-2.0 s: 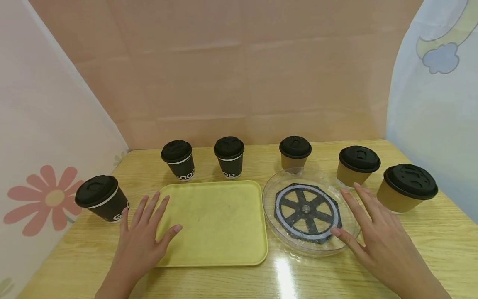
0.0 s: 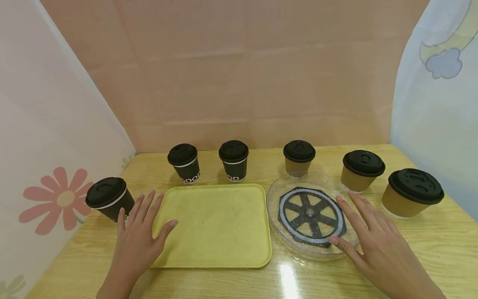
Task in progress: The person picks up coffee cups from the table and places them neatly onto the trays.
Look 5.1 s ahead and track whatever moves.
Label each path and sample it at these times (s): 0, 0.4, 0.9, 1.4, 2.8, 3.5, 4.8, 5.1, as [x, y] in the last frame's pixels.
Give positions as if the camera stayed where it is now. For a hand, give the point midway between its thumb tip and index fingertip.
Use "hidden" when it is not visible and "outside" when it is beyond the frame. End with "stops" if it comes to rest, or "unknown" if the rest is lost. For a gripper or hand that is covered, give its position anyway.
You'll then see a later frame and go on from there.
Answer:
left hand: [170, 210] [168, 210] [160, 207] [153, 206] [127, 200] [116, 201] stops
right hand: [337, 222] [336, 223] [335, 224] [335, 225] [313, 242] [299, 248] [294, 252] [294, 252]

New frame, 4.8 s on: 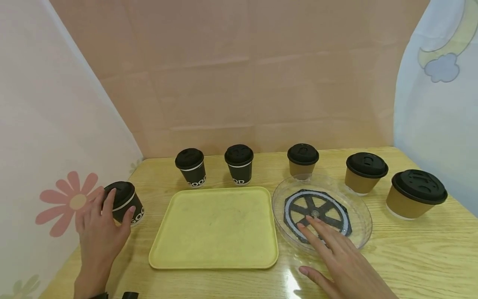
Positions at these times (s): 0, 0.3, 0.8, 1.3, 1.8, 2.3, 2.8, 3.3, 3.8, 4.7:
black coffee cup with black lid: [122, 203] [122, 203] [122, 203] [122, 203] [122, 202] [121, 203] [122, 203] [123, 203] [122, 200] [130, 194]
right hand: [300, 251] [300, 251] [302, 252] [306, 255] [309, 260] stops

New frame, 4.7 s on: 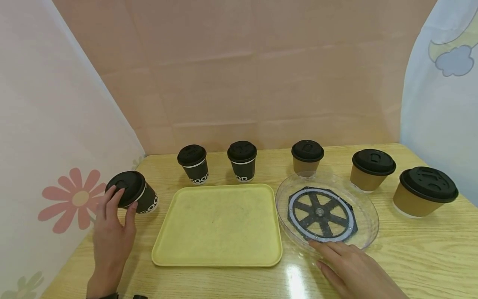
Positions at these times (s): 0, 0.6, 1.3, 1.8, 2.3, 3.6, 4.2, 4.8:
black coffee cup with black lid: [132, 192] [138, 191] [149, 189] [155, 190] [162, 191] [174, 194] [178, 196] [180, 197]
left hand: [128, 199] [133, 199] [141, 202] [149, 202] [156, 204] [167, 206] [169, 208] [172, 206]

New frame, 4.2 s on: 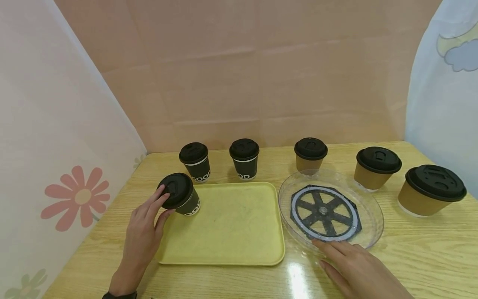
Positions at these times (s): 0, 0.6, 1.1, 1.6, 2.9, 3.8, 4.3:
left hand: [171, 206] [174, 204] [172, 204] [173, 203] [175, 203] [175, 215] [178, 223]

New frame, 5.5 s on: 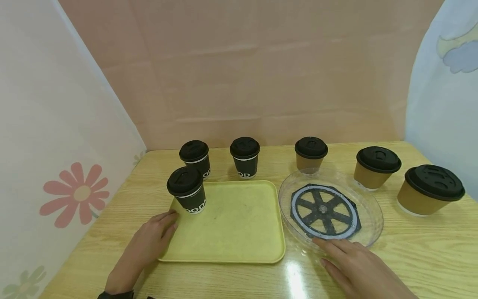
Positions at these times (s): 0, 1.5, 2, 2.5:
right hand: [320, 258] [261, 181] [235, 166] [210, 154]

